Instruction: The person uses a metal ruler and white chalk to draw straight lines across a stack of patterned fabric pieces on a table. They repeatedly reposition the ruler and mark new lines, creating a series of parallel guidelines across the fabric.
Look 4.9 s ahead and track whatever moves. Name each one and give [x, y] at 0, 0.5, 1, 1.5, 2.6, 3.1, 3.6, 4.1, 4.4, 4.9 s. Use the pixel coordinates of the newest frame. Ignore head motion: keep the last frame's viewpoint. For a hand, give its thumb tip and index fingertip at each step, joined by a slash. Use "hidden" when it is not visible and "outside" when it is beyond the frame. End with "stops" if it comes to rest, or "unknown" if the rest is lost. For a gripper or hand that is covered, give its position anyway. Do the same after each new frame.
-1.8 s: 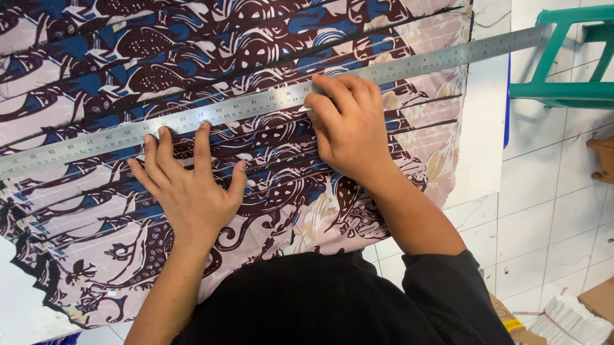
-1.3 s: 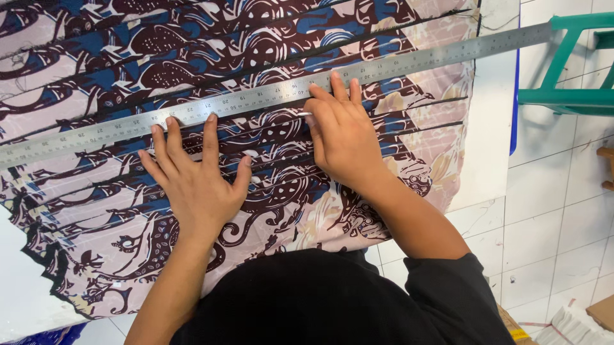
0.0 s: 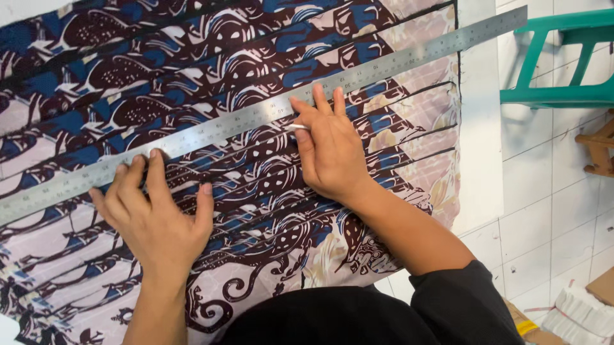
long metal ruler: [194, 138] [222, 124] [215, 127] [183, 140] [176, 152] [167, 149] [181, 151] [172, 161] [178, 158] [178, 140]
white tailor's chalk: [298, 127] [302, 125] [303, 124] [302, 129] [288, 141] [299, 126] [304, 128] [299, 141] [304, 135] [308, 117]
left hand: [205, 185]/[155, 161] [209, 183]/[158, 155] [209, 183]/[159, 158] [200, 191]/[145, 162] [186, 211]/[126, 181] [179, 202]/[91, 177] [158, 206]/[68, 187] [153, 212]/[67, 191] [153, 207]/[66, 188] [177, 190]/[105, 172]
right hand: [300, 130]/[299, 115] [306, 127]/[306, 117] [306, 125]/[305, 114] [307, 129]/[304, 120] [290, 139]/[291, 129] [303, 127]/[301, 116] [306, 128]/[305, 116] [302, 141]/[303, 129] [305, 133]/[307, 125] [312, 117]/[305, 100]

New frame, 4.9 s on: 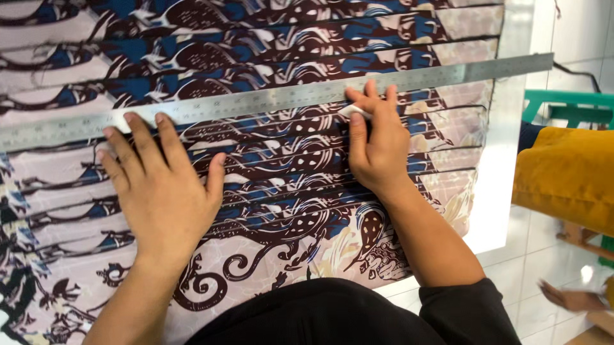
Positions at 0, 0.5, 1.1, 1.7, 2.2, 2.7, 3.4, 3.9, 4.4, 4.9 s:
long metal ruler: [237, 104] [245, 104] [225, 110] [236, 105] [236, 105] [233, 107] [197, 107] [172, 111] [174, 116] [198, 107]
white tailor's chalk: [353, 112] [355, 111] [346, 113] [475, 56] [464, 66] [392, 68] [178, 104] outside [59, 123] [127, 113]
left hand: [218, 153]/[157, 119] [223, 155]/[179, 116] [224, 157]/[206, 115] [234, 153]/[216, 112] [235, 153]/[216, 112] [231, 154]/[211, 113] [217, 159]/[189, 116] [203, 163]/[185, 129] [209, 164]/[176, 128] [217, 155]/[187, 115]
right hand: [357, 112]/[355, 97] [357, 113]/[358, 102] [349, 111]/[347, 100] [482, 56]/[474, 51] [470, 65]/[465, 54] [409, 70]/[399, 65] [189, 103]/[176, 93] [7, 136]/outside unknown

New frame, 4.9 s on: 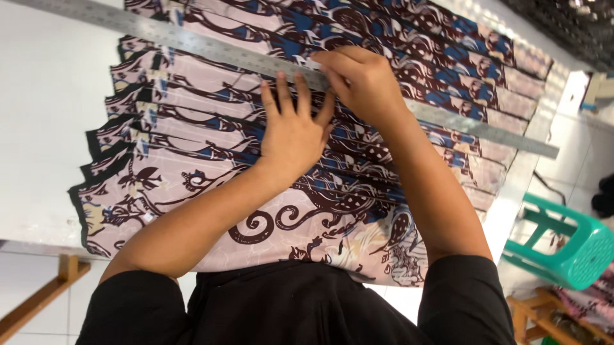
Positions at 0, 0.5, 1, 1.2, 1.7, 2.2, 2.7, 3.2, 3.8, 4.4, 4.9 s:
long metal ruler: [341, 85] [347, 88] [348, 89] [348, 89] [350, 86] [359, 90] [365, 93] [364, 96] [366, 94] stops
white tailor's chalk: [313, 63] [334, 67] [335, 67] [335, 66] [343, 69] [436, 105] [505, 131] [528, 147] [538, 161] [437, 148] [440, 145]
left hand: [330, 125]/[329, 87] [333, 126]/[333, 90] [334, 126]/[332, 91] [334, 125]/[333, 91] [336, 125]/[336, 89] [342, 121]/[342, 88] [344, 124]/[342, 93] [345, 126]/[345, 94] [345, 127]/[342, 95] [343, 127]/[340, 93] [342, 130]/[337, 91]
right hand: [326, 68]/[316, 55] [347, 76]/[337, 62] [346, 74]/[337, 60] [347, 73]/[338, 59] [356, 77]/[348, 63] [447, 114]/[445, 102] [505, 137]/[507, 130] [529, 152]/[530, 146] [541, 163]/[548, 158] [440, 149]/[448, 130] [442, 144]/[457, 124]

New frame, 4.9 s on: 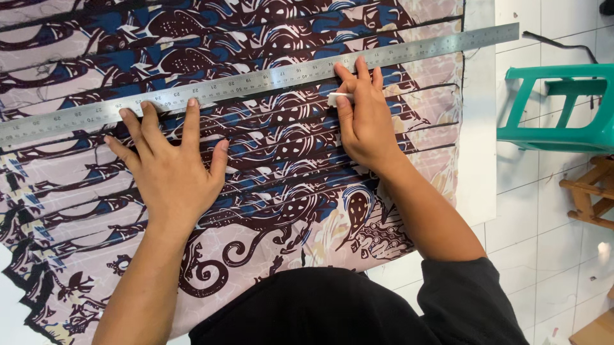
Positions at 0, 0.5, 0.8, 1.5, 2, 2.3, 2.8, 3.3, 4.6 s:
long metal ruler: [219, 90] [234, 87] [237, 87] [211, 99] [208, 103] [209, 103] [209, 102] [208, 102] [231, 86]
left hand: [224, 141]/[193, 104] [224, 147]/[194, 112] [226, 147]/[196, 111] [223, 150]/[172, 114] [218, 159]/[166, 119] [216, 160]/[165, 121] [217, 158]/[166, 120] [217, 156]/[165, 118] [229, 140]/[198, 102]
right hand: [340, 97]/[344, 64] [341, 95]/[342, 84] [342, 94]/[344, 89] [341, 99]/[341, 96] [340, 105]/[344, 103] [338, 104]/[342, 100] [338, 103]/[340, 97] [337, 101]/[338, 94] [345, 90]/[347, 84]

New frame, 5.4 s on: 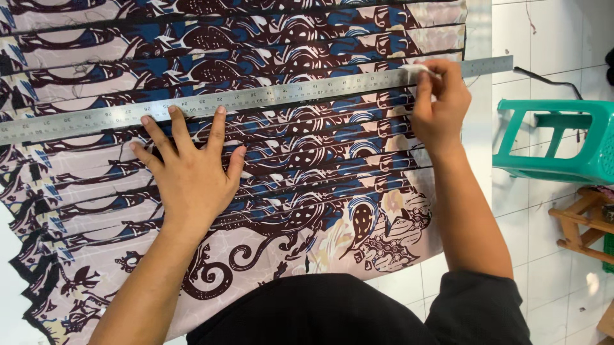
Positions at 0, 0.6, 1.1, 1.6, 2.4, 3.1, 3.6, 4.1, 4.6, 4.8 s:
long metal ruler: [248, 99] [253, 96] [252, 95] [247, 97] [178, 103] [187, 106] [212, 97] [221, 96] [228, 92] [231, 91]
white tailor's chalk: [415, 72] [413, 88] [415, 61] [359, 68] [97, 106] [152, 97] [189, 90] [213, 85] [369, 62] [416, 55]
left hand: [241, 148]/[221, 109] [245, 147]/[224, 109] [243, 147]/[221, 107] [238, 147]/[216, 106] [219, 155]/[165, 116] [217, 157]/[168, 116] [225, 150]/[190, 106] [226, 147]/[195, 103] [229, 144]/[199, 100] [230, 144]/[200, 99]
right hand: [420, 72]/[422, 66] [418, 89]/[422, 83] [424, 61]/[422, 54] [368, 66]/[367, 59] [107, 106]/[94, 96] outside [196, 90]/[181, 79] [223, 82]/[213, 73] [378, 59]/[377, 51] [425, 55]/[423, 46]

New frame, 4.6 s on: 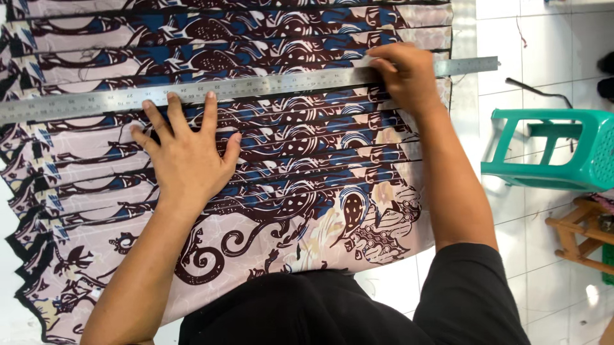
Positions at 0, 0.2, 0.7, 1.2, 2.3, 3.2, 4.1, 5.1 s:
long metal ruler: [236, 88] [239, 87] [235, 87] [247, 87] [258, 86] [271, 82] [261, 85] [268, 89]
white tailor's chalk: [365, 62] [408, 57] [491, 56] [398, 107] [351, 98] [361, 92] [386, 61] [361, 110]
left hand: [235, 135]/[210, 95] [237, 135]/[211, 94] [235, 135]/[210, 96] [238, 132]/[213, 99] [236, 136]/[209, 105] [335, 120]/[331, 83] [334, 123]/[330, 86] [334, 124]/[332, 91]
right hand: [373, 60]/[371, 52] [416, 57]/[414, 48] [491, 57]/[493, 54] [405, 111]/[407, 106] [352, 97]/[357, 87] [362, 92]/[367, 83] [406, 69]/[398, 66] [364, 111]/[368, 104]

